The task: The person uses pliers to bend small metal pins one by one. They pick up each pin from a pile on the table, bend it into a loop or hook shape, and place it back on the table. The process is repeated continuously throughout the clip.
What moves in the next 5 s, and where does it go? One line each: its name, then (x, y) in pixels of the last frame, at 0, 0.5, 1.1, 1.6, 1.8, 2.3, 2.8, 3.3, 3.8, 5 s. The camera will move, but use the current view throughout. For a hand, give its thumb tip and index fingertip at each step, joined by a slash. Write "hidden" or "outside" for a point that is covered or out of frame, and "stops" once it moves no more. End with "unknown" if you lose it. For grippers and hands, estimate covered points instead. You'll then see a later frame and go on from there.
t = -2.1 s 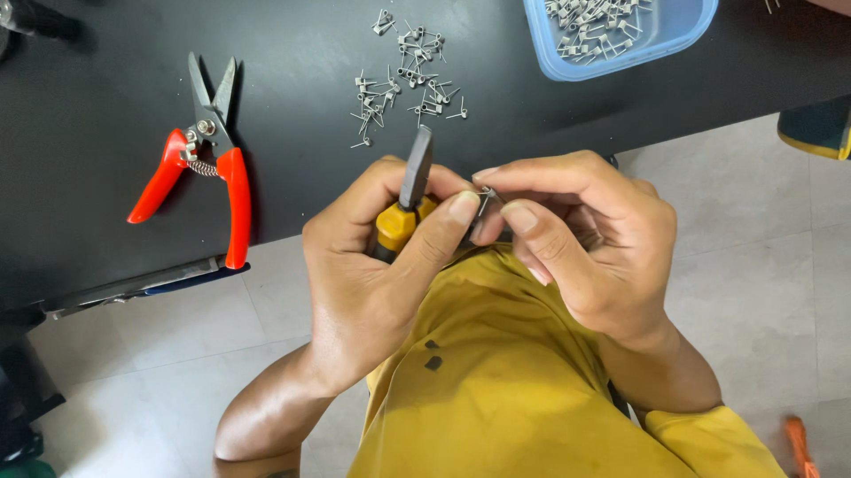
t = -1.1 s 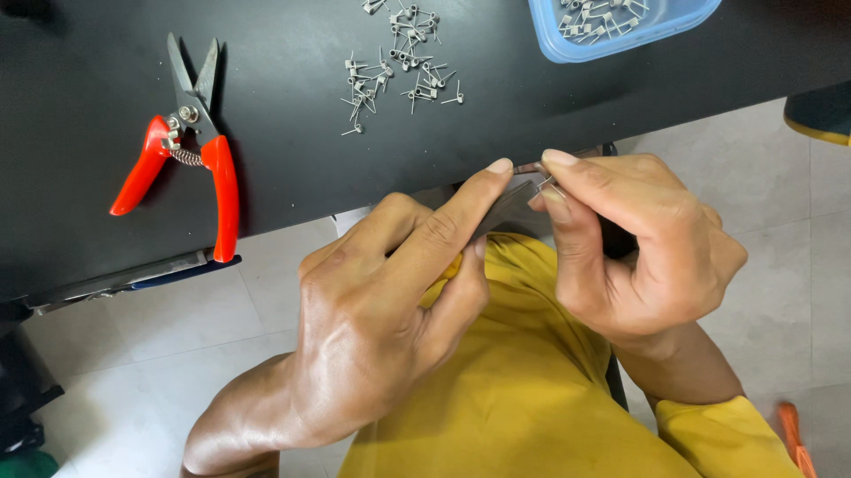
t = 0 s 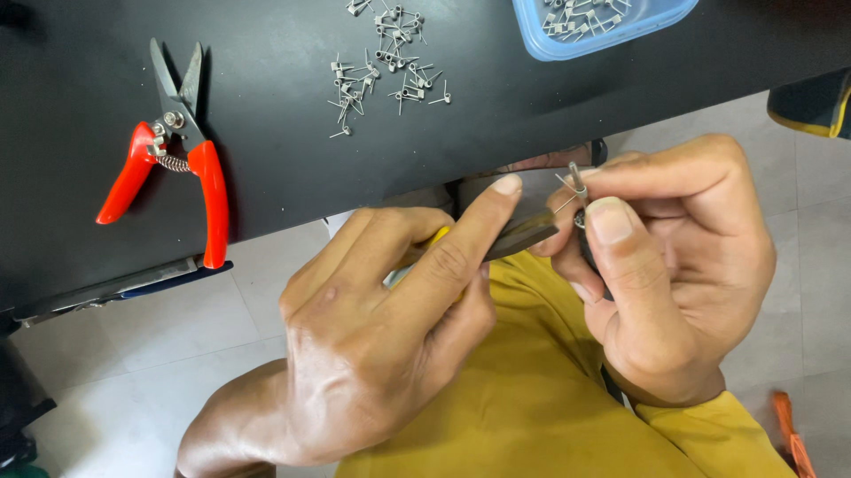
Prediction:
yellow-handled pliers: (495, 244) (503, 251) (496, 246) (430, 218) (431, 149) (432, 164) (454, 209) (478, 239) (474, 259) (511, 255)
black-handled metal rod tool: (582, 222) (590, 237) (578, 195) (597, 151) (626, 92) (548, 182) (610, 198) (612, 219) (597, 240) (609, 239)
small coiled metal pin: (578, 191) (581, 204) (575, 202) (595, 162) (615, 31) hidden hidden hidden hidden hidden
small coiled metal pin: (445, 98) (445, 98) (445, 98) (445, 98) (459, 116) (495, 162) (552, 161) (561, 173) (577, 212) (592, 215)
left hand: (450, 229)/(503, 192) (475, 237)/(521, 198) (444, 232)/(499, 188) (435, 195)/(452, 146) (428, 132)/(452, 93) (485, 149)/(490, 149) (468, 196)/(487, 127) (467, 224)/(501, 166) (475, 237)/(513, 193) (462, 237)/(523, 199)
right hand: (607, 204)/(606, 191) (603, 201)/(593, 210) (585, 205)/(595, 197) (618, 162)/(613, 177) (641, 98)/(644, 37) (513, 168)/(527, 167) (581, 155)/(574, 144) (583, 183)/(593, 163) (602, 206)/(593, 218) (620, 196)/(594, 220)

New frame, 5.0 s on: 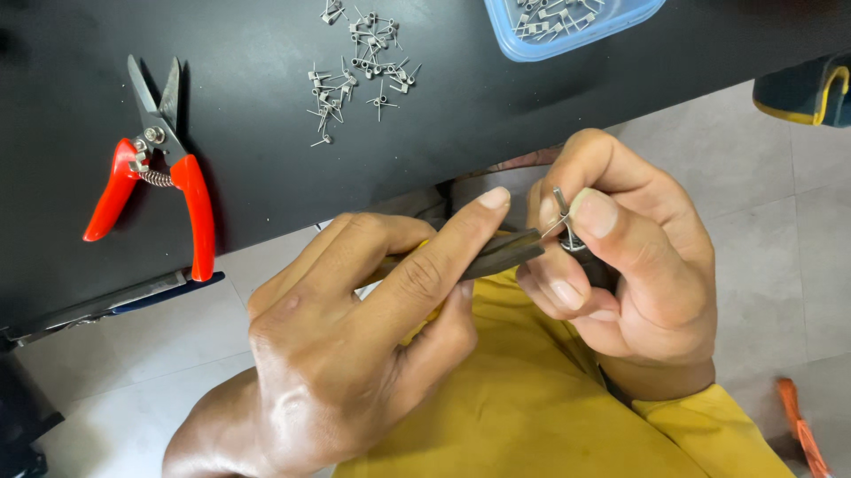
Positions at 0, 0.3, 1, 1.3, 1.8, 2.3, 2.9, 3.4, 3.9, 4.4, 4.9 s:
yellow-handled pliers: (479, 263) (482, 244) (340, 154) (362, 130) (355, 160) (402, 230) (429, 270) (428, 266) (471, 252) (460, 275) (461, 254)
black-handled metal rod tool: (573, 244) (563, 191) (596, 82) (487, 132) (524, 193) (542, 204) (563, 240) (535, 240) (543, 241) (557, 248) (547, 199)
small coiled metal pin: (565, 218) (562, 200) (589, 38) hidden hidden hidden hidden hidden hidden hidden hidden
small coiled metal pin: (380, 101) (380, 101) (388, 113) (391, 119) (397, 129) (484, 168) (514, 191) (521, 203) (540, 211) (551, 220) (548, 207)
left hand: (432, 246)/(485, 208) (421, 235)/(478, 180) (348, 137)/(349, 123) (362, 118)/(362, 115) (393, 137)/(383, 139) (413, 220)/(421, 155) (424, 249)/(441, 201) (434, 248)/(449, 198) (425, 233)/(470, 193) (421, 257)/(465, 222) (406, 243)/(460, 197)
right hand: (581, 201)/(559, 225) (575, 195)/(577, 194) (607, 89)/(609, 41) (498, 140)/(477, 102) (461, 168)/(450, 158) (488, 165)/(502, 154) (526, 202)/(546, 184) (542, 211)/(534, 200) (562, 221)/(561, 210) (562, 204)/(541, 232) (558, 203)/(574, 203)

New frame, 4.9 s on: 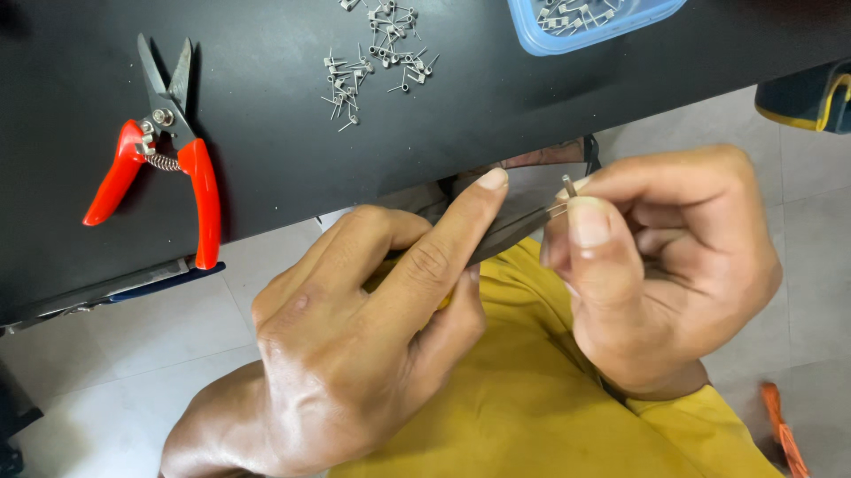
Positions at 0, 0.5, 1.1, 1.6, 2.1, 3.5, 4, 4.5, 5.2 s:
yellow-handled pliers: (484, 247) (358, 136) (390, 113) (368, 168) (389, 176) (456, 268) (470, 240) (493, 246) (485, 231)
black-handled metal rod tool: (572, 193) (611, 84) (491, 133) (472, 177) (538, 211) (579, 240) (576, 208) (571, 236) (567, 177)
small coiled metal pin: (570, 202) (599, 39) hidden hidden hidden hidden hidden hidden hidden
small coiled metal pin: hidden hidden hidden (457, 169) (462, 179) (564, 207) (568, 172) (561, 198) (565, 184)
left hand: (426, 235)/(486, 188) (370, 121)/(372, 108) (398, 105)/(388, 91) (433, 164)/(435, 175) (446, 175)/(450, 194) (463, 246)/(493, 197) (443, 235)/(477, 186) (473, 239)/(507, 193) (438, 221)/(486, 175)
right hand: (586, 197)/(597, 198) (626, 96)/(625, 35) (505, 134)/(469, 92) (482, 181)/(488, 176) (490, 183)/(481, 169) (588, 207)/(577, 207) (599, 195)/(587, 173) (585, 204)/(581, 201) (577, 188)/(595, 182)

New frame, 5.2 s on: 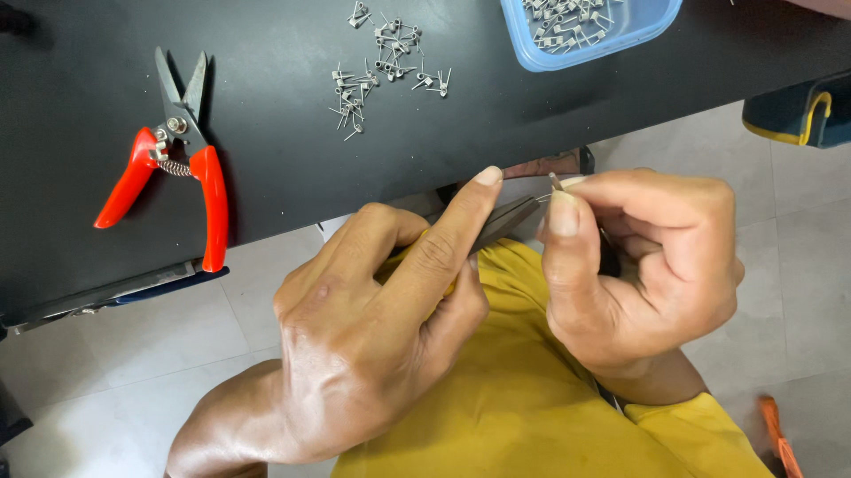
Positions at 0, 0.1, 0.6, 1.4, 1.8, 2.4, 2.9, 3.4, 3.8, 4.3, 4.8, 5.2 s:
yellow-handled pliers: (480, 236) (482, 242) (369, 185) (364, 75) (351, 90) (251, 152) (312, 185) (336, 217) (350, 243) (408, 244) (432, 270) (421, 278)
black-handled metal rod tool: (557, 187) (558, 192) (634, 72) (572, 89) (527, 116) (497, 150) (419, 182) (484, 193) (568, 203) (571, 224) (590, 238) (542, 248)
small coiled metal pin: hidden hidden hidden hidden hidden hidden (398, 175) (429, 187) (493, 144) (491, 166) (520, 195) (524, 214)
left hand: (436, 227)/(481, 184) (433, 237)/(483, 189) (380, 175)/(385, 135) (379, 89)/(353, 70) (347, 100)/(328, 105) (260, 151)/(259, 126) (369, 175)/(369, 177) (384, 214)/(360, 182) (386, 242)/(387, 157) (408, 241)/(424, 166) (410, 255)/(438, 200) (432, 254)/(448, 205)
right hand: (566, 197)/(584, 192) (570, 197)/(584, 201) (646, 72)/outside (581, 101)/(569, 45) (537, 130)/(516, 87) (505, 164)/(480, 124) (426, 179)/(420, 186) (458, 190)/(446, 169) (505, 158)/(511, 143) (506, 185)/(520, 164) (541, 205)/(552, 185) (553, 218)/(541, 211)

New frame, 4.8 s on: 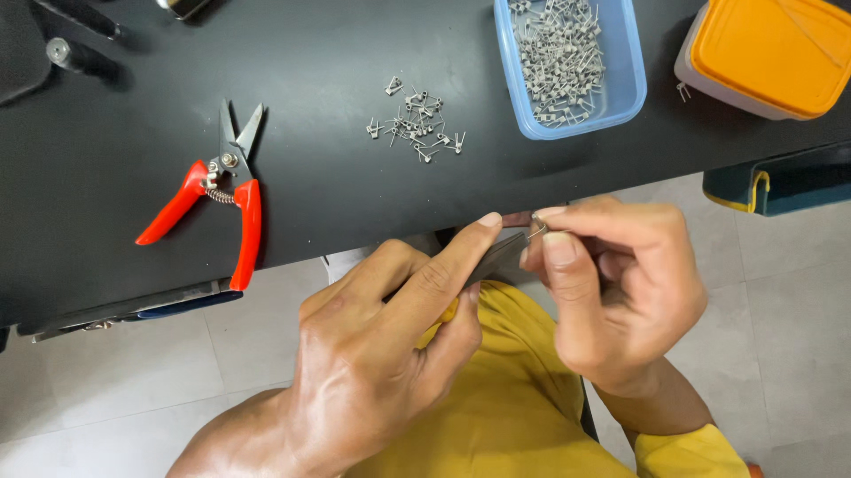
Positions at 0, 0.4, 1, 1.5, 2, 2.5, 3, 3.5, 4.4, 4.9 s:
yellow-handled pliers: (471, 280) (459, 288) (499, 265) (492, 279) (492, 275) (347, 163) (345, 153) (364, 186) (424, 249) (442, 272)
black-handled metal rod tool: (593, 260) (556, 267) (556, 259) (572, 271) (568, 235) (592, 154) (466, 190) (456, 211) (541, 224) (558, 250)
small coiled metal pin: (540, 227) (543, 241) (549, 234) (564, 252) (565, 242) hidden hidden hidden hidden hidden
small coiled metal pin: (374, 130) (374, 130) (374, 130) (374, 130) (374, 130) (386, 143) (399, 158) (413, 174) (502, 198) (521, 218)
left hand: (451, 270)/(482, 225) (465, 272)/(486, 231) (455, 253)/(501, 219) (445, 268)/(500, 237) (432, 273)/(498, 227) (356, 159)/(358, 135) (349, 148)/(352, 139) (403, 177)/(392, 174) (431, 240)/(449, 189) (447, 264)/(465, 217)
right hand: (557, 234)/(563, 221) (566, 244)/(555, 240) (572, 243)/(566, 236) (575, 238)/(557, 259) (581, 234)/(588, 240) (598, 159)/(616, 105) (475, 194)/(454, 166) (457, 197)/(426, 170) (502, 193)/(517, 192) (529, 223)/(538, 209)

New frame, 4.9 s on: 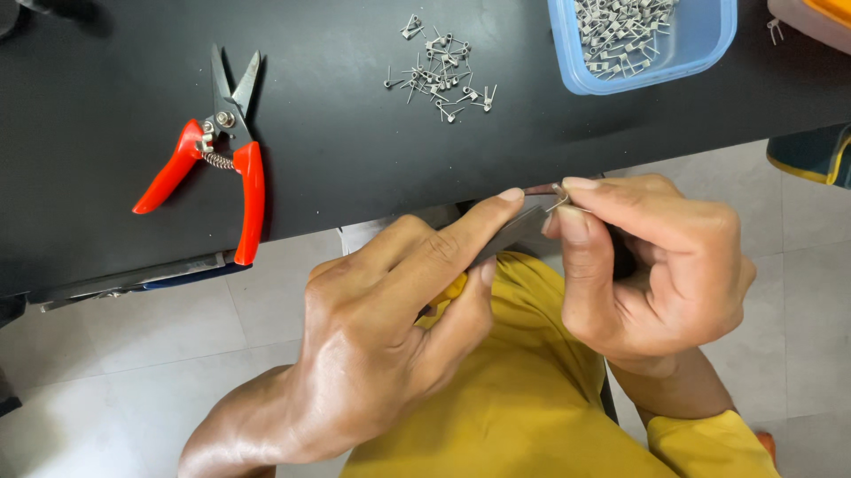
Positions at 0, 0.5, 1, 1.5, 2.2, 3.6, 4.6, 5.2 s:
yellow-handled pliers: (469, 266) (461, 280) (519, 257) (521, 272) (515, 264) (444, 219) (469, 270) (509, 253)
black-handled metal rod tool: (613, 243) (588, 258) (590, 246) (616, 248) (616, 216) (602, 205) (594, 255) (588, 232)
small coiled metal pin: (564, 198) (575, 230) (588, 217) (615, 220) (617, 227) hidden hidden hidden
small coiled metal pin: (388, 84) (388, 84) (388, 84) (388, 84) (388, 84) (541, 165) (574, 227) (581, 207)
left hand: (476, 255)/(501, 201) (485, 269)/(513, 217) (466, 235)/(527, 200) (476, 257)/(534, 220) (457, 253)/(527, 208) (469, 205)/(477, 147) (473, 247)/(515, 206) (460, 235)/(519, 204)
right hand: (579, 209)/(589, 190) (596, 230)/(587, 230) (611, 224)/(608, 220) (626, 209)/(601, 236) (636, 222)/(640, 221) (558, 165)/(564, 151) (600, 227)/(592, 232) (609, 220)/(611, 206)

